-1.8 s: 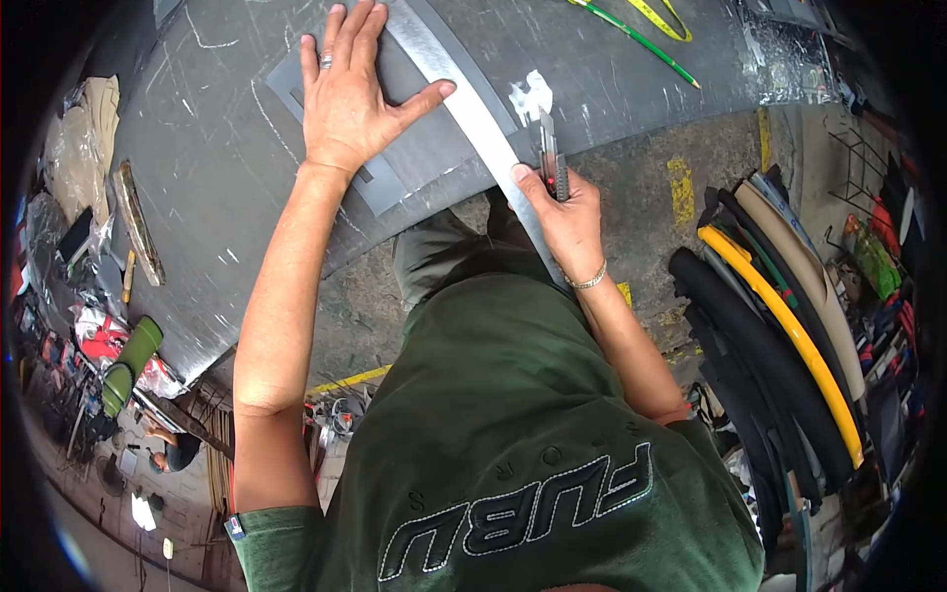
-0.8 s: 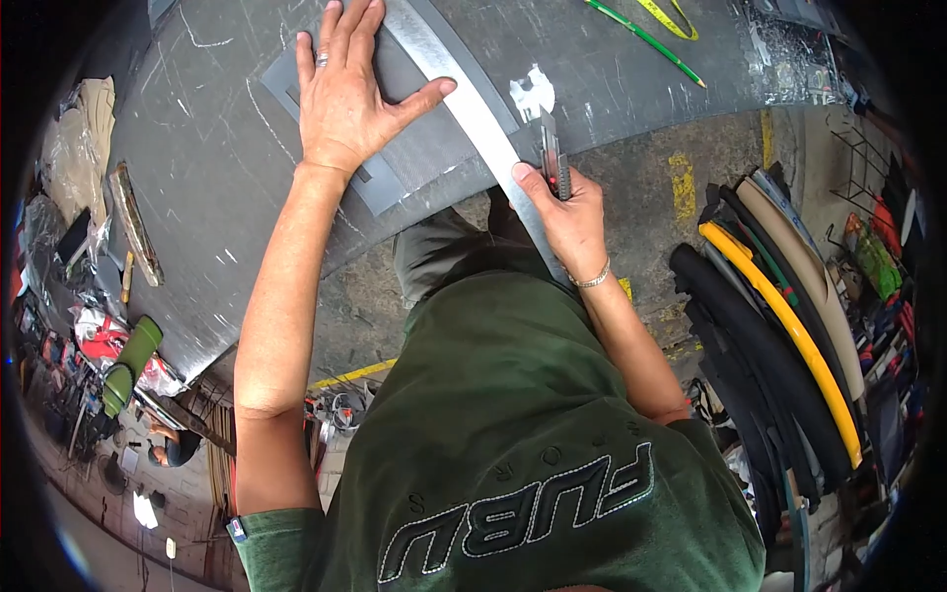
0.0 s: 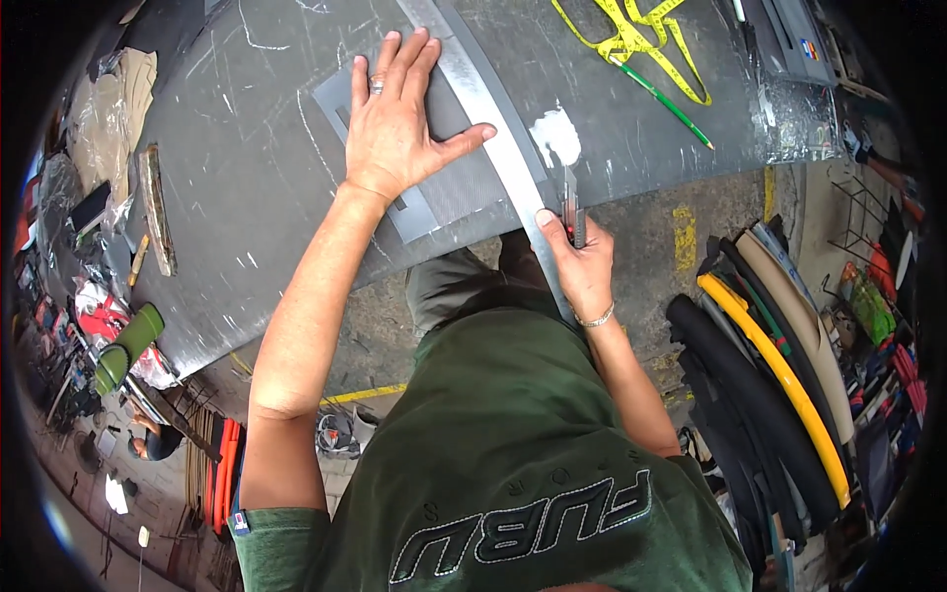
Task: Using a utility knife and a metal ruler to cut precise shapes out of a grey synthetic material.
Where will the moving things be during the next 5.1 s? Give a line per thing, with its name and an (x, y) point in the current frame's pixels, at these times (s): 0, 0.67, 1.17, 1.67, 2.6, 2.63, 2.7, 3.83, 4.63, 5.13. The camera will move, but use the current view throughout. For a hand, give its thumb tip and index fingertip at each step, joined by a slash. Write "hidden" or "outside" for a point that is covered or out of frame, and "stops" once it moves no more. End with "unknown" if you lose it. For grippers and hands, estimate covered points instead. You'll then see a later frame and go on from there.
utility knife: (574, 210) (576, 211) (576, 209) (577, 207) (570, 193) stops
right hand: (546, 217)/(550, 228) (547, 217)/(555, 235) (547, 215)/(553, 229) (547, 214)/(552, 229) (546, 206)/(550, 213) stops

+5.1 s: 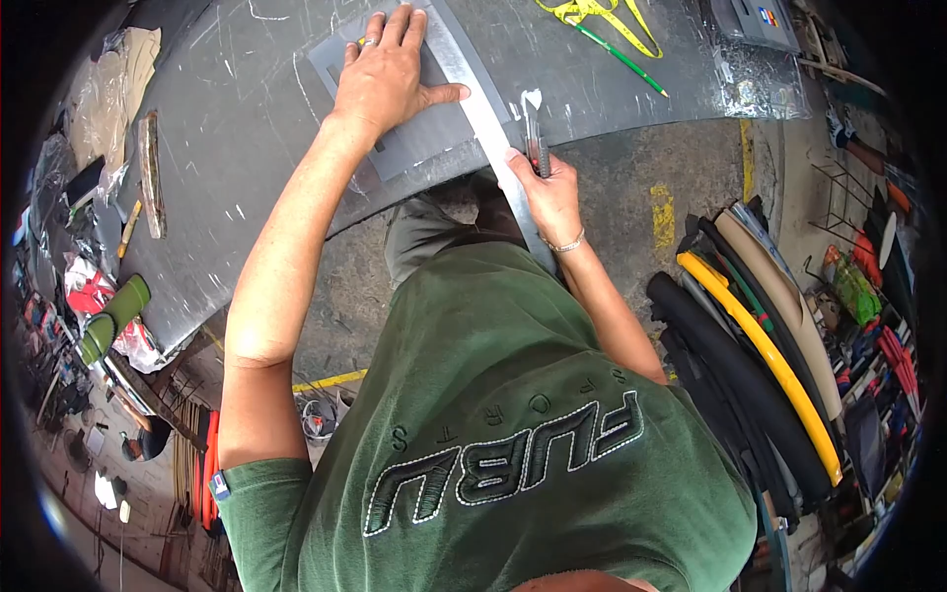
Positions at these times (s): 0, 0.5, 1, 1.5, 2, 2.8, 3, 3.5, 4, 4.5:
utility knife: (536, 144) (538, 144) (534, 143) (537, 142) (539, 140) (539, 140) (540, 142) (537, 141) (538, 145) (585, 156)
right hand: (512, 154)/(516, 166) (513, 157)/(514, 163) (512, 157)/(514, 164) (513, 156)/(516, 163) (514, 153)/(518, 168) (516, 154)/(517, 160) (514, 154)/(516, 160) (514, 155)/(516, 160) (516, 155)/(522, 169) (559, 158)/(562, 167)

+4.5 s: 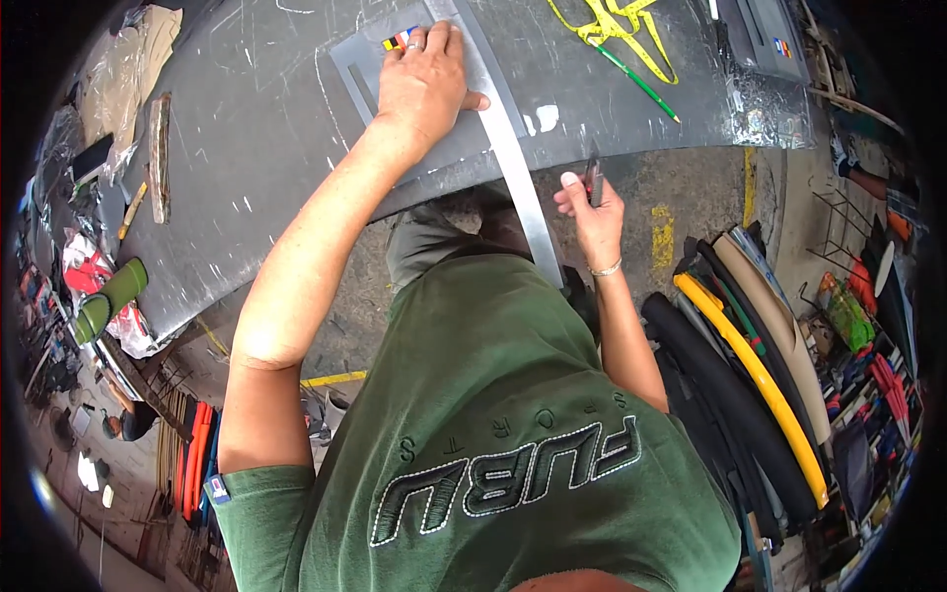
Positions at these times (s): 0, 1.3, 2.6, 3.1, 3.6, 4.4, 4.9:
utility knife: (595, 175) (627, 179) (492, 47) (489, 47) (485, 45) (491, 64) (514, 105)
left hand: (484, 100)/(456, 29) (478, 100)/(451, 29) (488, 104)/(462, 28) (494, 105)/(462, 27) (489, 106)/(461, 31) (494, 100)/(470, 29) (499, 113)/(471, 41)
right hand: (569, 175)/(571, 184) (604, 171)/(599, 178) (507, 73)/(501, 28) (508, 72)/(499, 26) (506, 68)/(494, 21) (512, 88)/(511, 44) (536, 141)/(524, 89)

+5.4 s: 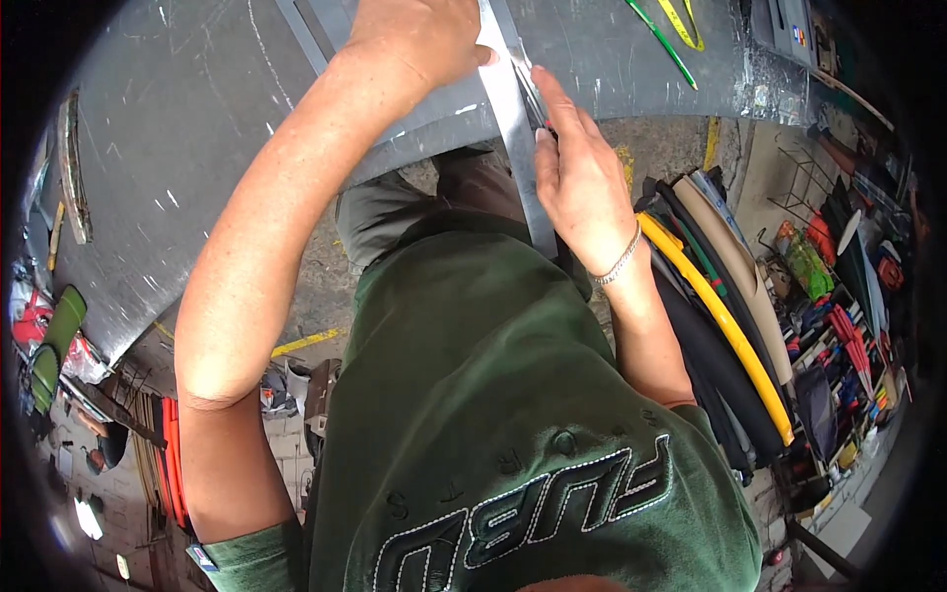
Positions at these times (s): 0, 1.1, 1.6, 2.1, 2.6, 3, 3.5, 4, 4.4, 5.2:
long metal ruler: (503, 92) (494, 91) (493, 89) (492, 89) (496, 91) (492, 91) (493, 84) (492, 75) (477, 55) (595, 11)
utility knife: (531, 96) (524, 14) hidden hidden hidden hidden hidden outside (614, 176) (650, 141)
grey synthetic sheet with colourful flag patch: (339, 24) (339, 24) (339, 24) (339, 24) (339, 24) (339, 24) (339, 24) (339, 24) (401, 30) outside
left hand: (477, 55)/outside (484, 57)/outside (476, 62)/outside (478, 62)/outside (484, 62)/outside (482, 63)/(440, 8) (481, 61)/outside (480, 68)/outside outside (360, 76)/(368, 74)
right hand: (550, 142)/(548, 75) outside outside outside outside outside outside unknown

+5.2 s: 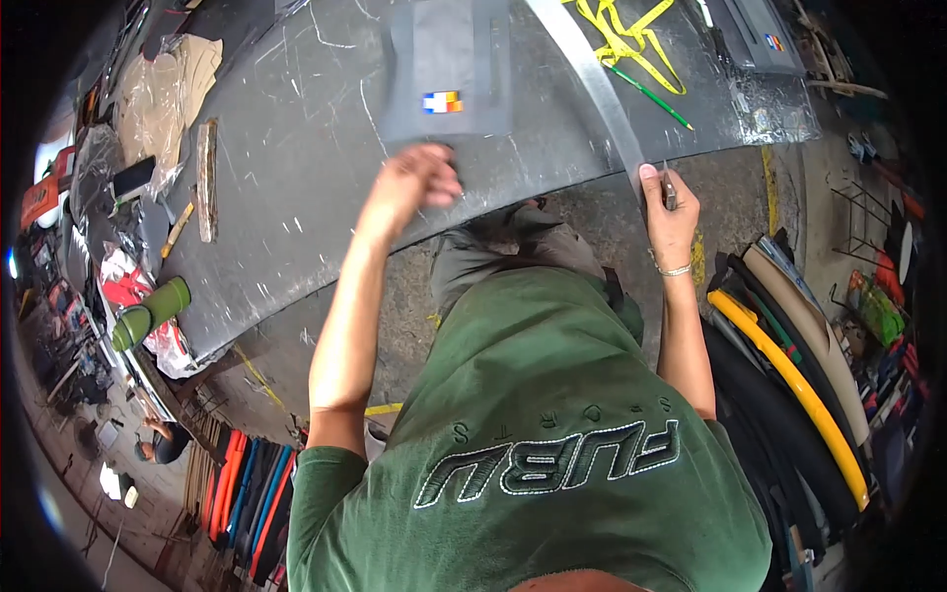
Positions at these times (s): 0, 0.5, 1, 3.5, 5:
long metal ruler: (599, 89) (560, 109) (504, 145) (516, 170) (507, 155)
utility knife: (667, 188) (631, 204) (574, 216) (586, 206) (587, 213)
grey synthetic sheet with colourful flag patch: (448, 67) (513, 79) stops
left hand: (445, 153)/(451, 153) (452, 134)/(399, 90) (461, 109)/(425, 63) unknown
right hand: (649, 168)/(651, 186) (606, 192)/(612, 207) (550, 208)/(568, 209) (553, 203)/(559, 211) (558, 205)/(565, 217)

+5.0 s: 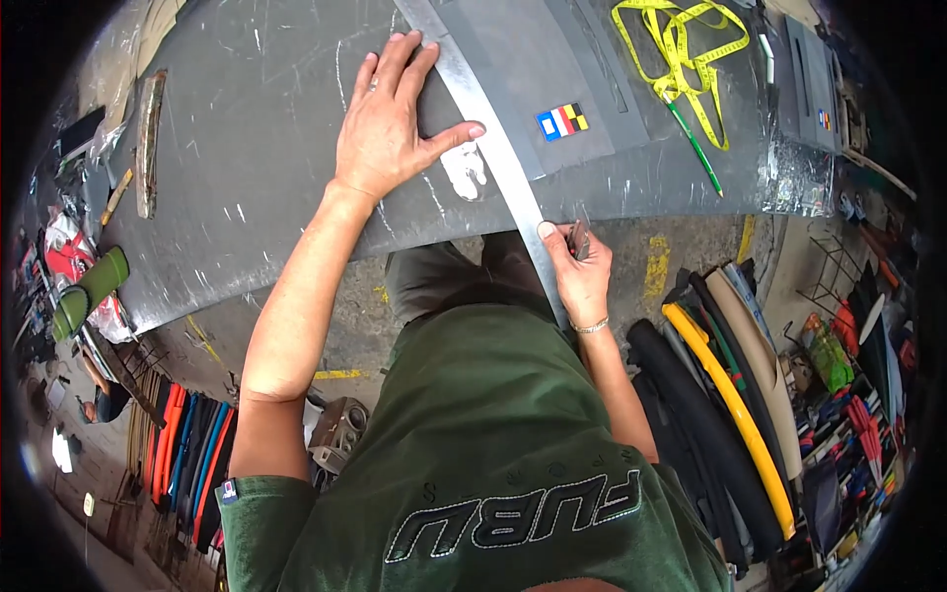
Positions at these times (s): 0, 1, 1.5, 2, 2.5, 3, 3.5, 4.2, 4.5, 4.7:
utility knife: (579, 241) (580, 244) (581, 244) (580, 244) (581, 241) (574, 217) (568, 206) stops
right hand: (547, 227)/(551, 239) (548, 229)/(553, 239) (547, 229)/(552, 239) (547, 230)/(552, 239) (550, 227)/(554, 240) (546, 214)/(549, 219) stops

